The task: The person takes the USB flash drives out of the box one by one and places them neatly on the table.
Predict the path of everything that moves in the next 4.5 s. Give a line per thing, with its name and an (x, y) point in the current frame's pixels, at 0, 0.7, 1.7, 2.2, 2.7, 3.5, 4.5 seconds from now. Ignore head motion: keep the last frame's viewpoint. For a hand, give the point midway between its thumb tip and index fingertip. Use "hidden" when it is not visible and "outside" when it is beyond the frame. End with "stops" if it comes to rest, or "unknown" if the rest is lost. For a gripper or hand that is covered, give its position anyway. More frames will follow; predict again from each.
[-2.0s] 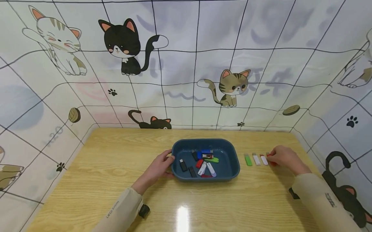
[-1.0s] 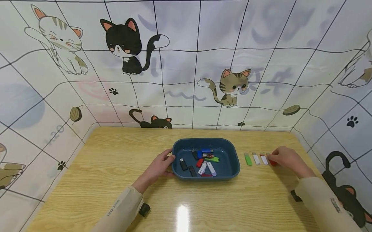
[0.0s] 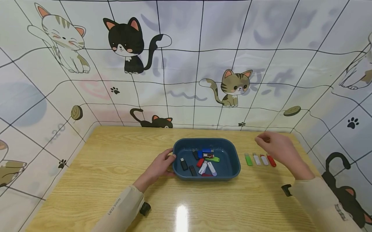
black USB flash drive: (196, 155) (196, 155) (196, 155) (192, 156) (189, 156) (188, 158) (192, 153)
right hand: (258, 140) (220, 134) (197, 152) (195, 157) (193, 163) (194, 162) (193, 156)

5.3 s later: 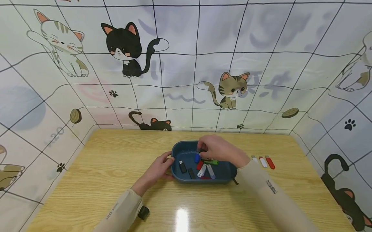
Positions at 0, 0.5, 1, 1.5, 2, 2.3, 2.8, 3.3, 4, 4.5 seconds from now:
black USB flash drive: (202, 150) (210, 147) (225, 145) (245, 142) (263, 145) (271, 148) (280, 154) (280, 158) (279, 162) (279, 163)
right hand: (201, 153) (211, 150) (225, 147) (246, 145) (263, 147) (270, 149) (279, 151) (280, 155) (280, 158) (280, 161)

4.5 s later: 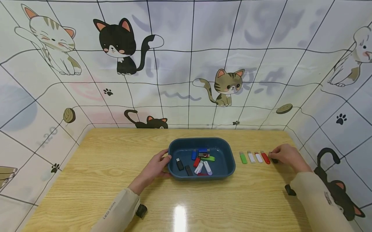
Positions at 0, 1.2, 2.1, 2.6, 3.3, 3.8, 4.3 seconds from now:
right hand: (275, 157) (274, 156) (260, 130) (228, 129) (191, 138) (184, 155) (180, 162)

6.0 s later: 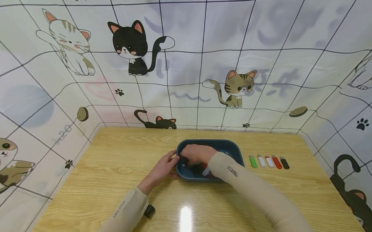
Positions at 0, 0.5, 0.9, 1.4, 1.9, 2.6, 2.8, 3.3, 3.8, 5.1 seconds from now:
black USB flash drive: (184, 161) (188, 159) (193, 156) (202, 152) (210, 152) (240, 148) (251, 147) (258, 156) (258, 171) (258, 177)
right hand: (188, 165) (191, 163) (195, 159) (201, 156) (210, 155) (240, 151) (251, 151) (260, 160) (260, 173) (260, 180)

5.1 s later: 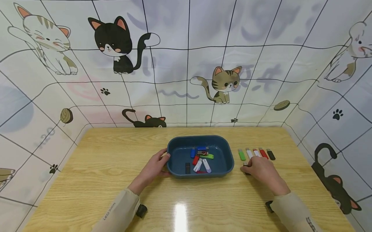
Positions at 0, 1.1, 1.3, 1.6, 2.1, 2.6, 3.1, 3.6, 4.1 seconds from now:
right hand: (248, 172) (236, 141) (229, 138) (218, 133) (201, 134) (195, 142) (194, 149) (193, 153) (191, 156)

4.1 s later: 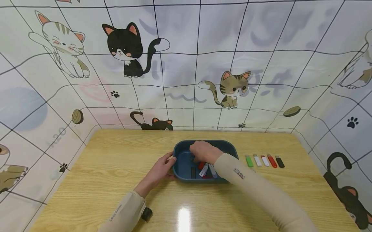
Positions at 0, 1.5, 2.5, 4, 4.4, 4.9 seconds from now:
blue USB flash drive: hidden (195, 156) (210, 149) (265, 172) (265, 176) (264, 177)
right hand: (197, 160) (199, 160) (212, 152) (268, 175) (270, 178) (269, 179)

